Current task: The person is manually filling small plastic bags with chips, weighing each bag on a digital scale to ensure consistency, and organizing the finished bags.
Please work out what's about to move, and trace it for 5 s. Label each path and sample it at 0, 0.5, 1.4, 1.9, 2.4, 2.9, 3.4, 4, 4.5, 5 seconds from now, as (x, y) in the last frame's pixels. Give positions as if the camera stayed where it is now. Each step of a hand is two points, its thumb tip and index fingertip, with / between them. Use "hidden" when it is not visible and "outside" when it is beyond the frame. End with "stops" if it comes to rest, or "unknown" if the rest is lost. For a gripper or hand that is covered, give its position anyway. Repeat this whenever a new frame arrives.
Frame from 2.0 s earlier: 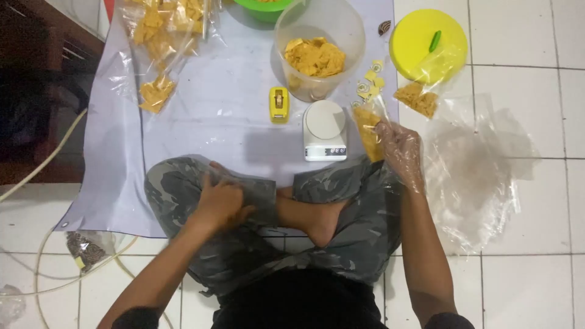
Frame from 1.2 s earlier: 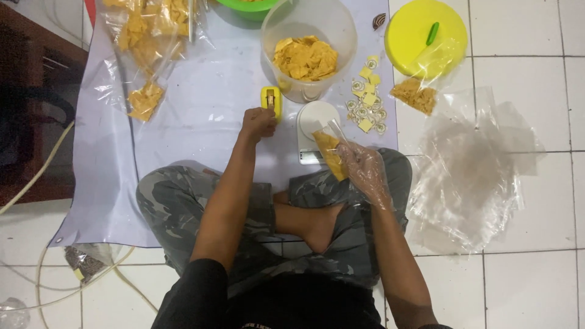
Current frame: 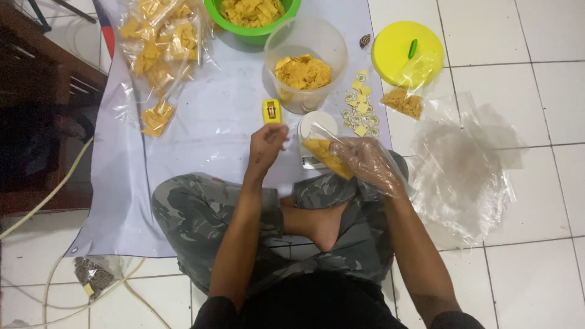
small clear bag of chips: (326, 154) (318, 158) (328, 171) (334, 175) (312, 172) (198, 82) hidden hidden hidden hidden
clear plastic chip bag: hidden hidden hidden hidden hidden hidden hidden (485, 154) (363, 140) (320, 152)
left hand: (287, 129)/(285, 128) (296, 134)/(288, 117) (324, 151)/(315, 128) (333, 168)/(331, 150) (294, 168)/(294, 169) (191, 87)/(195, 91) (255, 119)/(251, 105) (277, 152)/(277, 140) (360, 152)/(353, 153) (327, 140)/(319, 147)
right hand: (338, 148)/(331, 145) (340, 157)/(332, 148) (337, 163)/(327, 154) (341, 171)/(339, 165) (364, 171)/(362, 158) (451, 188)/(460, 178) (439, 183)/(463, 175) (481, 160)/(484, 159) (396, 149)/(377, 145) (311, 187)/(342, 146)

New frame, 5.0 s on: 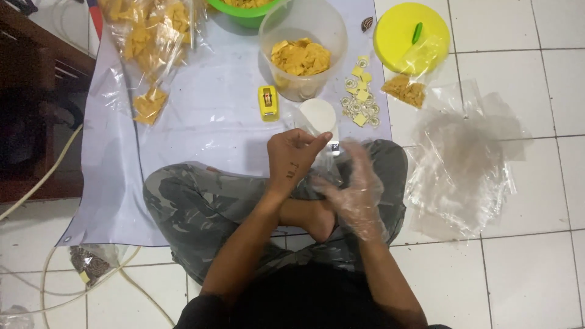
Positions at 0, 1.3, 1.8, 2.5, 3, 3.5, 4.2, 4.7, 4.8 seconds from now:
clear plastic chip bag: (318, 146) (269, 109) (277, 109) (279, 112) (278, 118) (275, 110) (276, 104) (279, 109) (278, 112)
handful of yellow chips: hidden hidden (293, 59) (290, 76) (281, 124) hidden hidden hidden hidden
handful of yellow chips: hidden hidden hidden hidden hidden hidden (290, 42) (283, 104) (283, 110)
left hand: (326, 135)/(317, 141) (250, 124)/(250, 112) (267, 123)/(265, 108) (264, 105)/(259, 86) (266, 110)/(261, 82) (262, 110)/(257, 81) (267, 111)/(259, 86) (263, 105)/(259, 81) (263, 106)/(261, 81)
right hand: (308, 183)/(341, 142) (288, 89)/(298, 104) (294, 63)/(299, 55) (305, 77)/(301, 68) (286, 122)/(295, 122) (299, 54)/(299, 42) (293, 44)/(301, 43) (297, 104)/(298, 105) (293, 111)/(293, 112)

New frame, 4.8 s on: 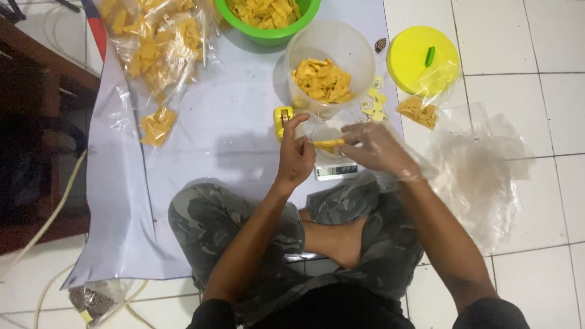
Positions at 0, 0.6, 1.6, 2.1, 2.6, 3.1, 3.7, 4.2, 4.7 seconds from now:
clear plastic chip bag: (324, 146) (341, 155) (353, 143) (325, 138) (346, 144) (332, 130) (330, 128) (337, 132) (326, 144)
left hand: (307, 140)/(308, 115) (351, 166)/(342, 125) (306, 117)/(310, 118) (313, 154)/(294, 143) (312, 158)/(303, 153) (316, 148)/(314, 145) (294, 163)/(293, 160) (310, 160)/(304, 155) (325, 147)/(316, 125)
right hand: (341, 146)/(337, 145) (345, 147)/(340, 131) (378, 136)/(375, 123) (356, 119)/(354, 116) (365, 129)/(355, 116) (360, 145)/(357, 136) (366, 153)/(359, 143) (364, 141)/(357, 134) (345, 145)/(331, 135)

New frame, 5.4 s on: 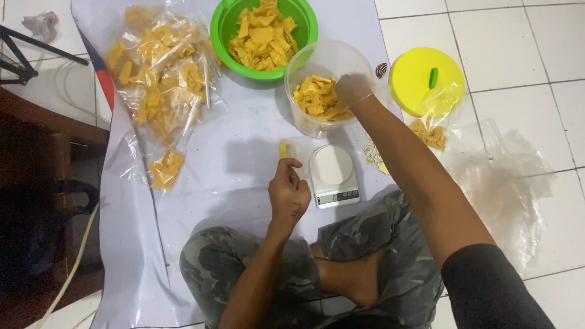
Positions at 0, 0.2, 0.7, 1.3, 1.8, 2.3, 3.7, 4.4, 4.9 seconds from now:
clear plastic chip bag: (296, 163) (299, 165) (307, 166) (309, 162) (309, 161) (311, 166) (323, 167) (326, 169) (362, 226)
handful of yellow chips: hidden hidden hidden hidden (326, 104) (331, 129) hidden hidden hidden
left hand: (298, 185)/(300, 167) (300, 182)/(298, 164) (302, 177)/(300, 166) (301, 172)/(302, 166) (302, 173)/(301, 164) (305, 172)/(302, 163) (302, 203)/(291, 198) (294, 208)/(289, 198) (311, 205)/(314, 191)
right hand: (345, 103)/(347, 94) (346, 87)/(349, 87) (340, 75)/(340, 71) (329, 117)/(334, 102) (333, 109)/(330, 102) (334, 125)/(334, 121) (359, 185)/(352, 174) (366, 184)/(360, 173) (377, 199)/(362, 198)

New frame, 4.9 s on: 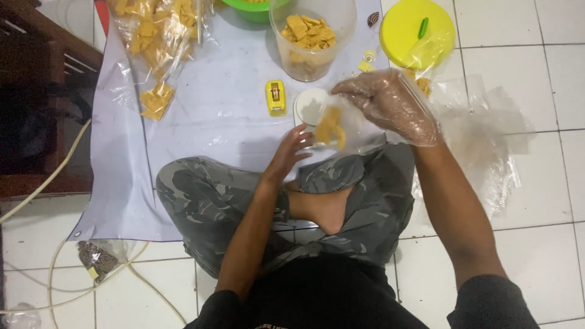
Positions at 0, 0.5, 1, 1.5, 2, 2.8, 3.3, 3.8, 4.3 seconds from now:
clear plastic chip bag: (335, 126) (327, 123) (309, 120) (275, 104) (271, 99) (301, 100) (314, 100) (315, 100) (305, 93)
left hand: (298, 129)/(304, 126) (323, 140)/(326, 133) (297, 120)/(311, 118) (256, 94)/(270, 95) (252, 93)/(266, 93) (290, 111)/(297, 109) (298, 113)/(285, 109) (287, 112)/(281, 109) (287, 110)/(289, 114)
right hand: (348, 94)/(335, 92) (360, 103)/(357, 101) (348, 88)/(343, 91) (324, 45)/(318, 39) (319, 19)/(317, 22) (333, 84)/(325, 77) (355, 109)/(353, 100) (359, 111)/(356, 102) (328, 88)/(318, 87)

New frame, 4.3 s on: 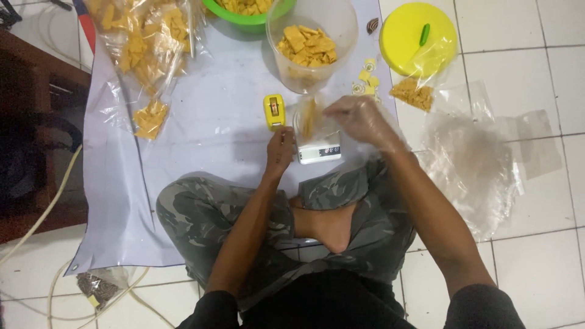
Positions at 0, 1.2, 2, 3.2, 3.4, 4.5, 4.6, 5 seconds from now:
clear plastic chip bag: (311, 119) (268, 137) (272, 133) (286, 118) (296, 127) (321, 119) (321, 119) (343, 142)
left hand: (289, 129)/(291, 131) (253, 120)/(268, 111) (256, 119)/(268, 116) (270, 115)/(281, 113) (279, 118)/(286, 113) (286, 133)/(276, 108) (292, 134)/(282, 106) (346, 159)/(334, 116)
right hand: (337, 115)/(325, 114) (308, 53)/(311, 43) (304, 65)/(305, 48) (299, 95)/(298, 85) (316, 85)/(311, 89) (355, 104)/(351, 106) (350, 105)/(342, 102) (359, 134)/(346, 139)

